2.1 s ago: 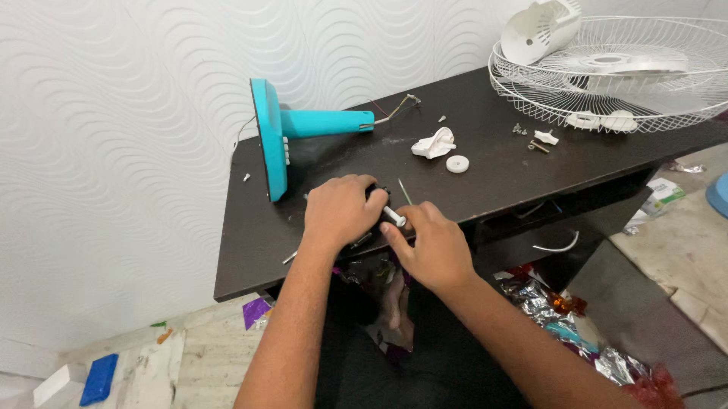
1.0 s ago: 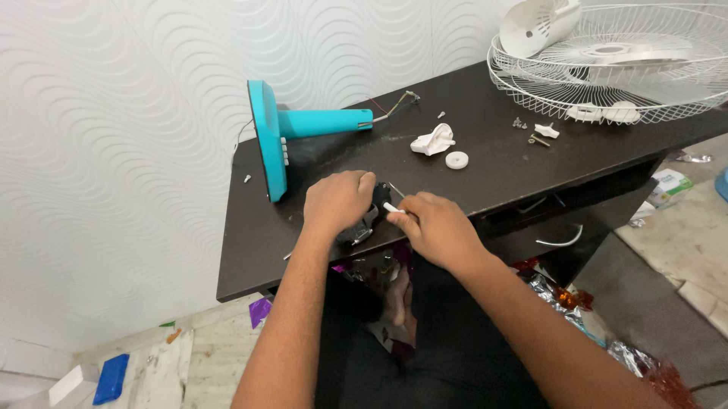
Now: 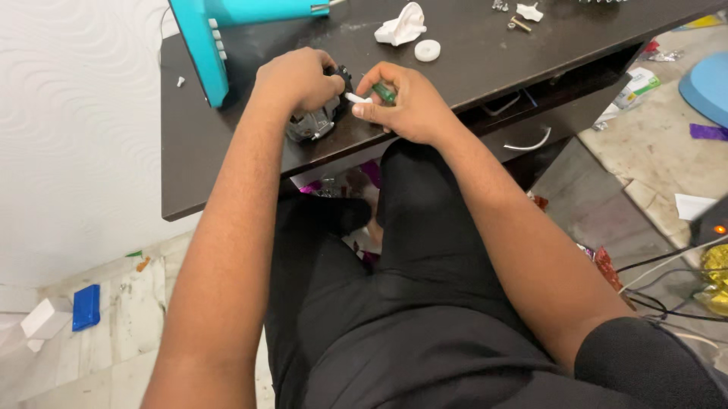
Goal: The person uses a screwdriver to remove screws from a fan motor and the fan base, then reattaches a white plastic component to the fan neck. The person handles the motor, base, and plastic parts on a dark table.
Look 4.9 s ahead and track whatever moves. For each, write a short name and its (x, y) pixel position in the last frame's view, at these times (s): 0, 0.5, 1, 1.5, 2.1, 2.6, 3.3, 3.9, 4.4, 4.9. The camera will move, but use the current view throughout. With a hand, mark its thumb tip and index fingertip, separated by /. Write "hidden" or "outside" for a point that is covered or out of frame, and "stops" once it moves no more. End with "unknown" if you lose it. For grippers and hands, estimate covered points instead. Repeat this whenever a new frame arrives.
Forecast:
green-handled screwdriver: (380, 90) (386, 89) (396, 69) (390, 78) (385, 81) (384, 82) (397, 88) (399, 88) (398, 90) (384, 90)
left hand: (336, 83)/(329, 72) (339, 88)/(318, 85) (344, 77)/(329, 77) (332, 50)/(324, 70) (331, 50)/(325, 66) (329, 50)/(332, 72) (341, 105)/(343, 82) stops
right hand: (351, 111)/(361, 93) (367, 107)/(363, 97) (374, 66)/(368, 73) (376, 79)/(370, 71) (372, 81)/(367, 76) (373, 83)/(370, 78) (381, 87)/(381, 79) (384, 88)/(385, 75) (379, 87)/(392, 85) (376, 85)/(385, 91)

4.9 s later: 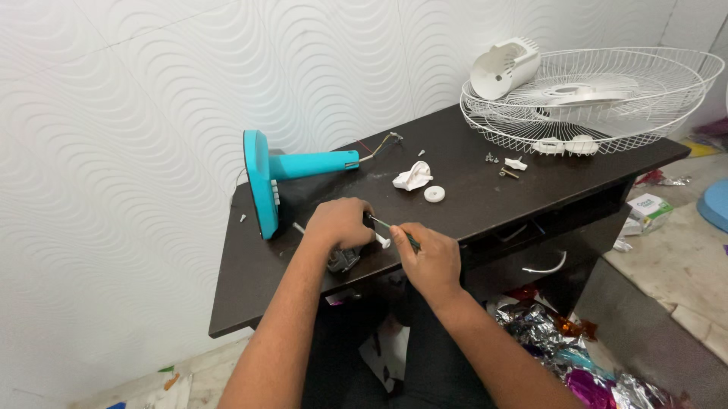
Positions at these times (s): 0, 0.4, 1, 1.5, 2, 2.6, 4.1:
right hand: (392, 228)/(400, 230) (392, 233)/(400, 224) (383, 236)/(391, 226) (400, 245)/(382, 225) (399, 241)/(393, 226) (391, 230)/(396, 222) (391, 233)/(402, 228)

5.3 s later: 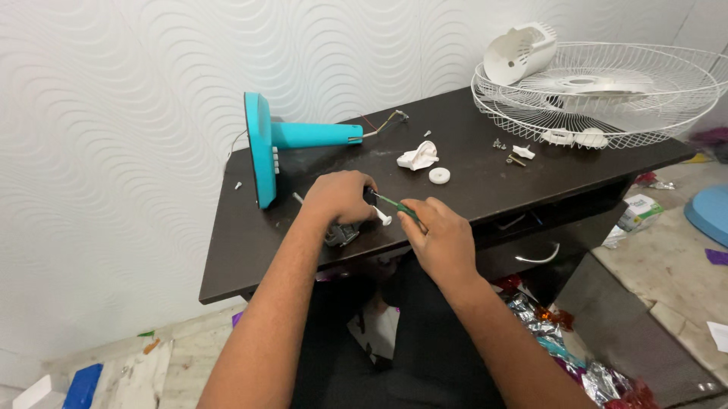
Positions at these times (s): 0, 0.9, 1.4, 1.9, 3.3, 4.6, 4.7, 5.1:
right hand: (400, 217)/(405, 206) (395, 212)/(402, 201) (395, 207)/(402, 198) (397, 203)/(402, 207) (394, 202)/(406, 208) (396, 215)/(398, 200) (397, 216)/(396, 200) (396, 218)/(390, 200)

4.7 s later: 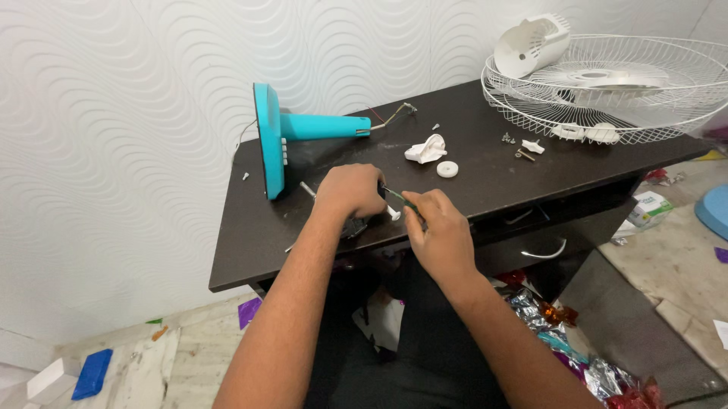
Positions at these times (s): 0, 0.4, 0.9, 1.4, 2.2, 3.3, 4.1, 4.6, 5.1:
left hand: (374, 208)/(378, 193) (378, 206)/(378, 190) (376, 206)/(378, 189) (378, 206)/(378, 187) (376, 207)/(377, 189) (371, 171)/(373, 181) (371, 172)/(373, 183) stops
right hand: (405, 209)/(405, 193) (404, 211)/(399, 193) (411, 212)/(404, 191) (403, 210)/(402, 195) (395, 203)/(406, 195) (400, 205)/(408, 194) (395, 204)/(404, 197) (393, 209)/(407, 192) (392, 214)/(395, 202)

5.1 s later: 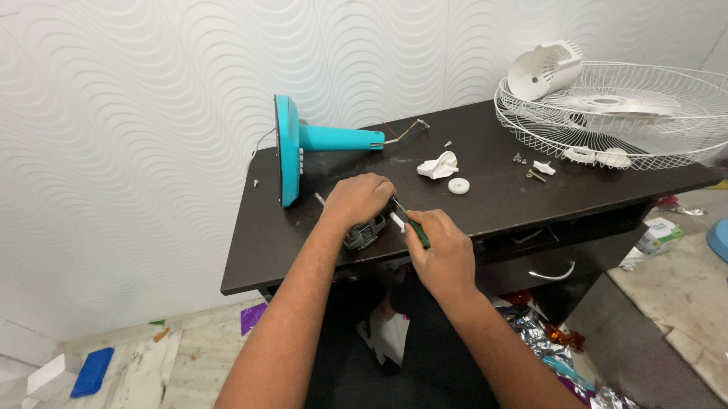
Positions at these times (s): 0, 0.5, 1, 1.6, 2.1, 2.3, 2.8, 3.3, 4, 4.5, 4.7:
grey and black fan motor: (365, 229) (365, 229) (364, 229) (356, 223) (350, 223) (349, 224) (349, 222) (351, 222) (350, 221) (357, 215) (357, 215)
green-handled screwdriver: (415, 225) (415, 223) (417, 222) (434, 209) (430, 204) stops
left hand: (385, 187)/(388, 198) (386, 189)/(386, 200) (392, 183)/(388, 198) (383, 200)/(389, 196) (376, 194)/(382, 189) (376, 194)/(382, 188) (376, 193)/(381, 186) (376, 193)/(379, 181) (378, 184)/(376, 184) (379, 165)/(373, 184) (382, 171)/(373, 186)
right hand: (407, 226)/(410, 214) (409, 226)/(414, 212) (410, 217)/(414, 218) (422, 218)/(424, 204) (459, 209)/(456, 205) (514, 194)/(510, 187) (526, 155)/(530, 148) (611, 147)/(604, 154) (546, 167)/(552, 175) stops

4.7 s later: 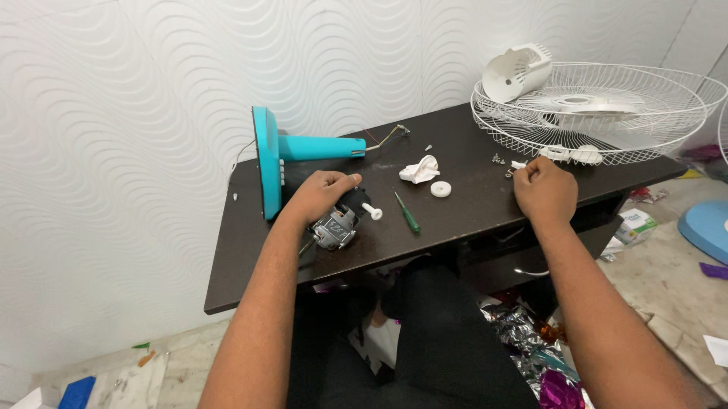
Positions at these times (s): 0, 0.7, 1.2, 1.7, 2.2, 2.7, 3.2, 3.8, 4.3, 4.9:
left hand: (359, 179)/(351, 195) (358, 203)/(357, 190) (366, 202)/(361, 193) (381, 227)/(374, 201) (385, 180)/(359, 194) (376, 184)/(350, 206) (374, 189)/(363, 198) (376, 193)/(357, 199) (376, 194)/(357, 201) (370, 195)/(352, 204)
right hand: (522, 172)/(528, 176) (521, 173)/(527, 178) (520, 173)/(526, 178) (520, 172)/(526, 177) (470, 205)/(477, 215) (377, 221)/(388, 222) (377, 230)/(384, 225) (384, 226)/(381, 223) (379, 226)/(378, 224) (378, 226)/(380, 227)

